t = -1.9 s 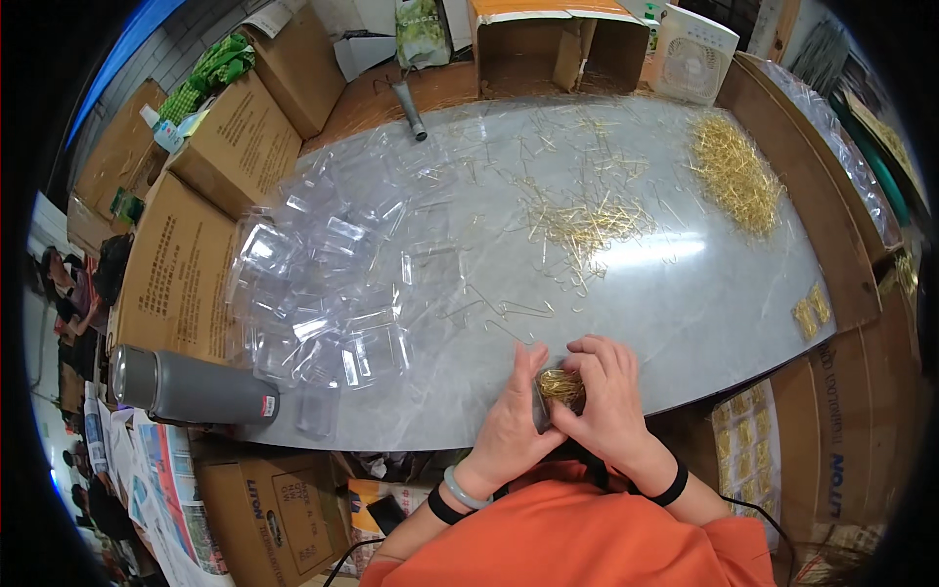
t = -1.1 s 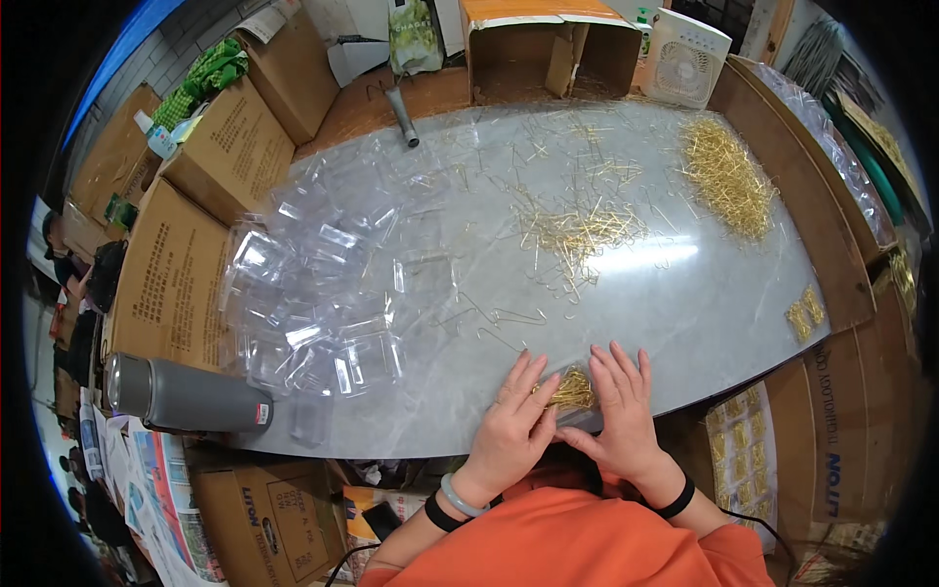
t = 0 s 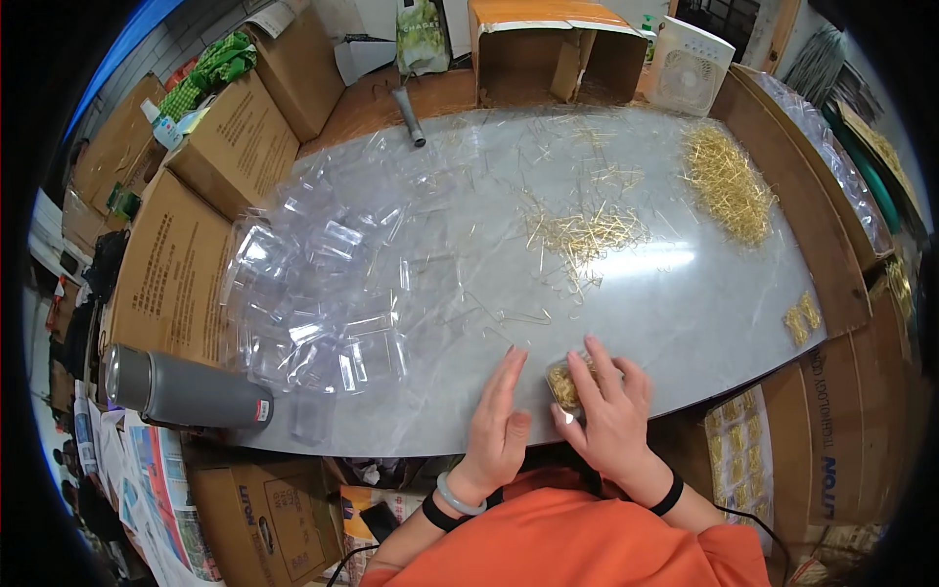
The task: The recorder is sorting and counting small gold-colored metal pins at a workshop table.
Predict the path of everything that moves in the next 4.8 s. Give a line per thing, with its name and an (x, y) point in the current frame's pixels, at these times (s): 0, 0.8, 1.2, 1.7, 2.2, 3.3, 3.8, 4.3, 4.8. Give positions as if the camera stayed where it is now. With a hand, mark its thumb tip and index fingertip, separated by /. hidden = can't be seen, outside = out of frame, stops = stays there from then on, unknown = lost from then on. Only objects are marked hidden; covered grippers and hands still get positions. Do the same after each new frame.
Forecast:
clear plastic tray of gold pins: (568, 384) (578, 388) (587, 382) (591, 379) (584, 395) (496, 353) stops
left hand: (526, 415)/(519, 355) (562, 415)/(566, 381) (574, 413)/(574, 376) (575, 415)/(574, 377) (576, 423)/(571, 382) (550, 420)/(545, 390) (561, 407)/(563, 370) (568, 398)/(566, 346) (579, 395)/(583, 364)
right hand: (560, 410)/(576, 358) (592, 414)/(582, 360) (497, 241)/(472, 226) (504, 344)/(480, 317) (575, 349)/(546, 339) (600, 378)/(591, 355) (582, 406)/(574, 374) (608, 386)/(606, 365) (614, 363)/(598, 339)

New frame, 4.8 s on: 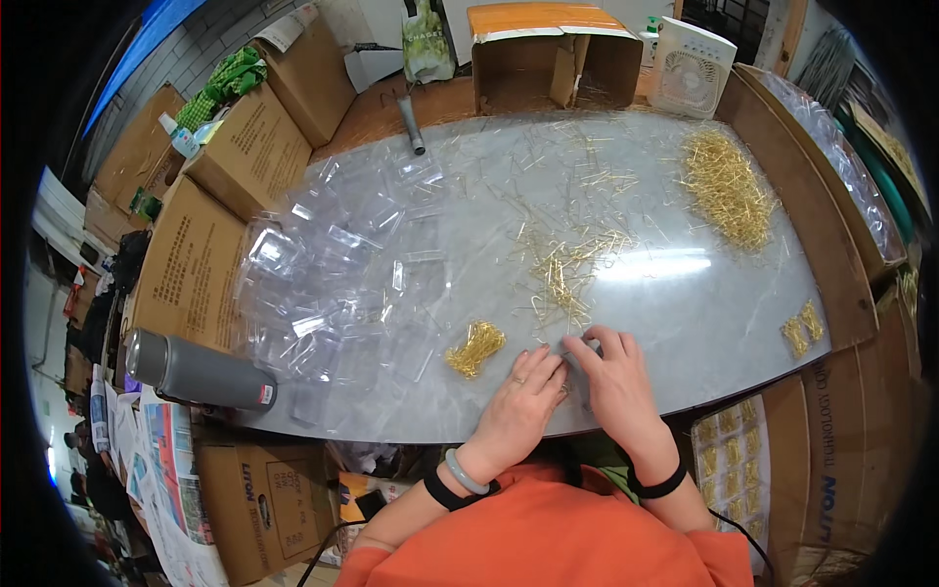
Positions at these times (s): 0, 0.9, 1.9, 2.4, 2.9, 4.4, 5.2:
small bunch of gold pins: (565, 384) (571, 392) (565, 405) (543, 395) (560, 399) (549, 424) (545, 432)
left hand: (560, 396)/(563, 366) (561, 401)/(564, 377) (562, 420)/(563, 385) (532, 414)/(545, 358) (540, 411)/(553, 380) (531, 429)/(539, 415) (527, 432)/(535, 424)
right hand: (594, 367)/(578, 342) (595, 356)/(594, 325) (579, 410)/(585, 400) (556, 417)/(559, 391) (573, 411)/(572, 389) (554, 441)/(555, 425) (555, 442)/(552, 432)

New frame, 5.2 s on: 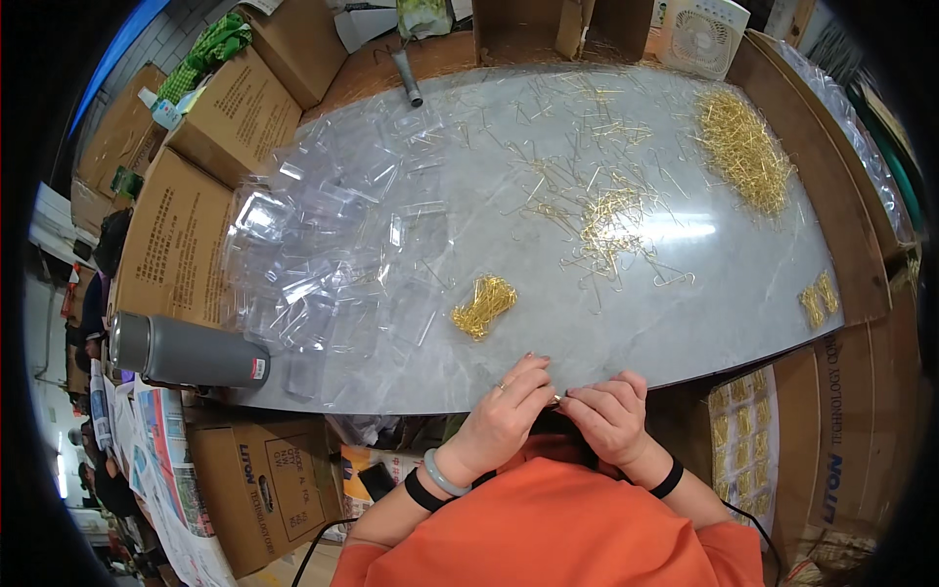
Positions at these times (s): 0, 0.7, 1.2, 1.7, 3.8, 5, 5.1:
clear plastic tray of gold pins: (484, 305) (484, 305) (548, 363) (543, 366) (558, 363) stops
small bunch of gold pins: (559, 398) (560, 371) (613, 342) (563, 345) hidden hidden hidden
left hand: (540, 399)/(548, 389) (504, 369)/(508, 339) (529, 389)/(537, 340) (535, 392)/(505, 322) (545, 377)/(547, 339) stops
right hand: (569, 409)/(567, 399) (580, 381)/(585, 379) (625, 357)/(639, 356) (573, 348)/(580, 344) (568, 383)/(588, 337) (583, 343)/(585, 335) (583, 344)/(586, 336)

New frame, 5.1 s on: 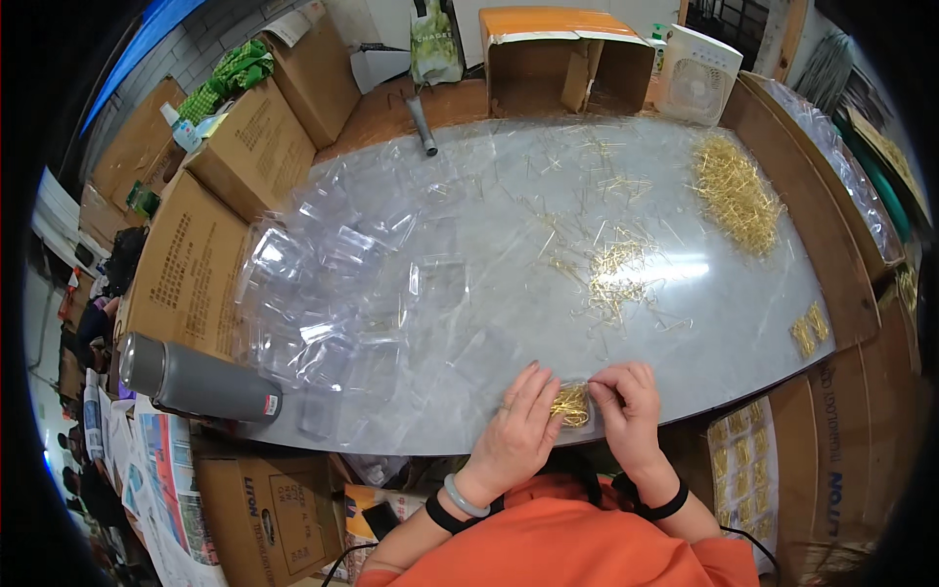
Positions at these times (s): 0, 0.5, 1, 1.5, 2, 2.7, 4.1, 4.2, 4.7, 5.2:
clear plastic tray of gold pins: (569, 406) (567, 406) (552, 406) (556, 406) (578, 395) (726, 358) (770, 334) stops
clear plastic tray of gold pins: (803, 338) (803, 338) (803, 338) (803, 338) (803, 338) (803, 338) (793, 320) stops
left hand: (559, 416)/(554, 381) (553, 416)/(552, 376) (553, 419)/(540, 366) (511, 435)/(528, 357) (531, 435)/(531, 361) (563, 438)/(555, 374) (517, 406)/(520, 364) (516, 400)/(524, 360) (530, 421)/(532, 370) (545, 432)/(538, 381)
right hand: (590, 388)/(593, 381) (566, 429)/(592, 368) (548, 438)/(565, 381) (554, 433)/(558, 386) (580, 421)/(587, 375) (711, 377)/(736, 350) (785, 331)/(775, 338) (782, 333)/(775, 341) (793, 336)/(783, 342) (786, 338)/(794, 344)

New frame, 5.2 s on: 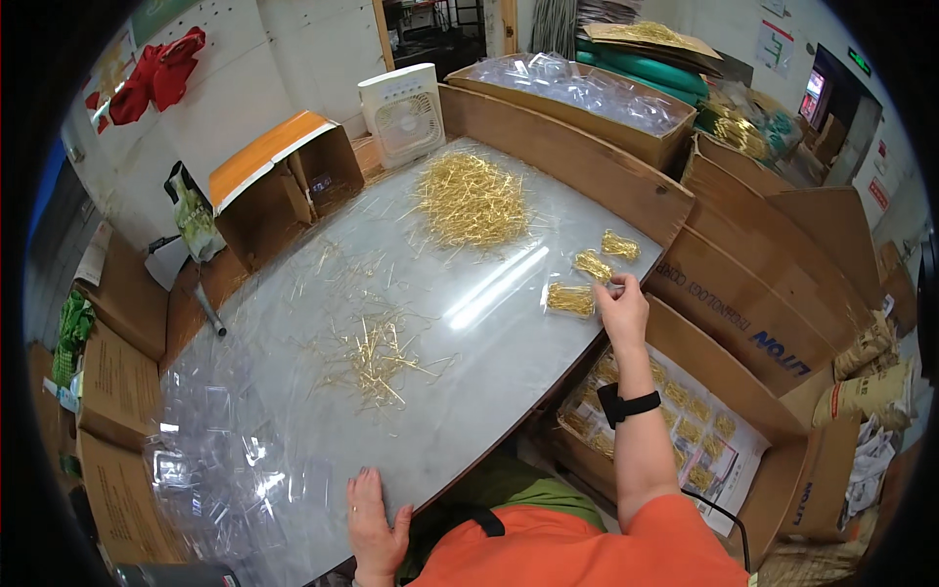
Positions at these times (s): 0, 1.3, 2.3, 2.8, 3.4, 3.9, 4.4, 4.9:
clear plastic tray of gold pins: (593, 266) (597, 263) (570, 270) stops
handful of loose gold pins: hidden (377, 353) (374, 369) (401, 410) (382, 409) (383, 440) (382, 462) (395, 472)
left hand: (410, 507)/(373, 473) (417, 504)/(387, 474) (397, 492)/(372, 471) (422, 489)/(380, 462) (409, 492)/(364, 467) (407, 501)/(350, 465) (420, 493)/(355, 451) (409, 487)/(382, 453)
right hand: (596, 284)/(613, 280) (616, 276)/(615, 286) (386, 394)/(366, 354) (442, 466)/(411, 429) (414, 483)/(389, 449) (419, 464)/(399, 438) (428, 464)/(400, 443) (412, 463)/(388, 447)

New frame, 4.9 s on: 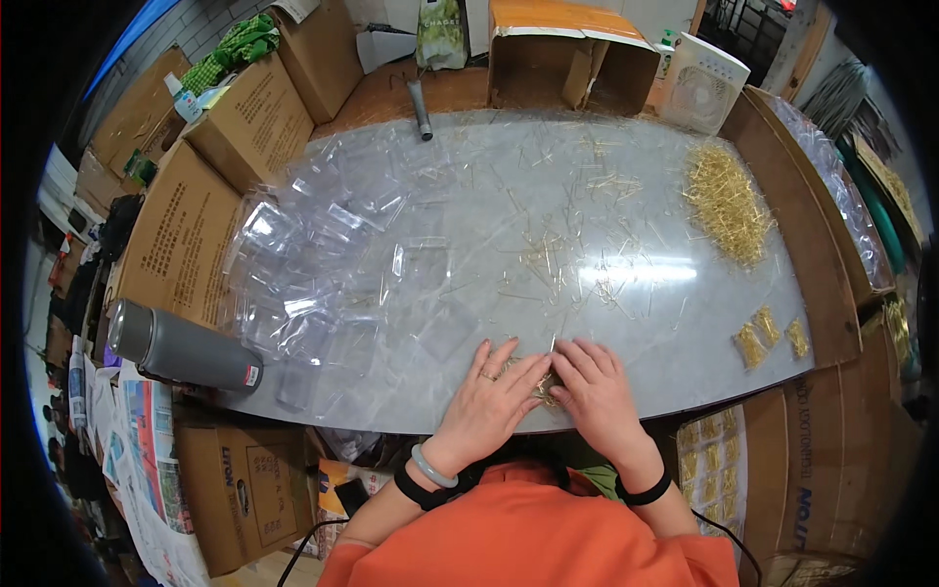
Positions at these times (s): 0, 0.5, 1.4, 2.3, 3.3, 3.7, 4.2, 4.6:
handful of loose gold pins: (544, 384) (542, 383) (545, 381) (540, 389) (552, 379) (537, 381) (536, 387) (520, 396)
left hand: (536, 404)/(542, 358) (534, 402)/(532, 364) (539, 411)/(534, 354) (533, 410)/(540, 367) (542, 413)/(544, 358) (534, 408)/(534, 351) (520, 402)/(528, 351) (531, 419)/(519, 337)
right hand: (560, 385)/(555, 358) (561, 373)/(547, 358) (578, 390)/(569, 362) (552, 395)/(555, 355) (585, 400)/(585, 393) (558, 397)/(552, 367) (537, 402)/(544, 346) (537, 402)/(531, 376)

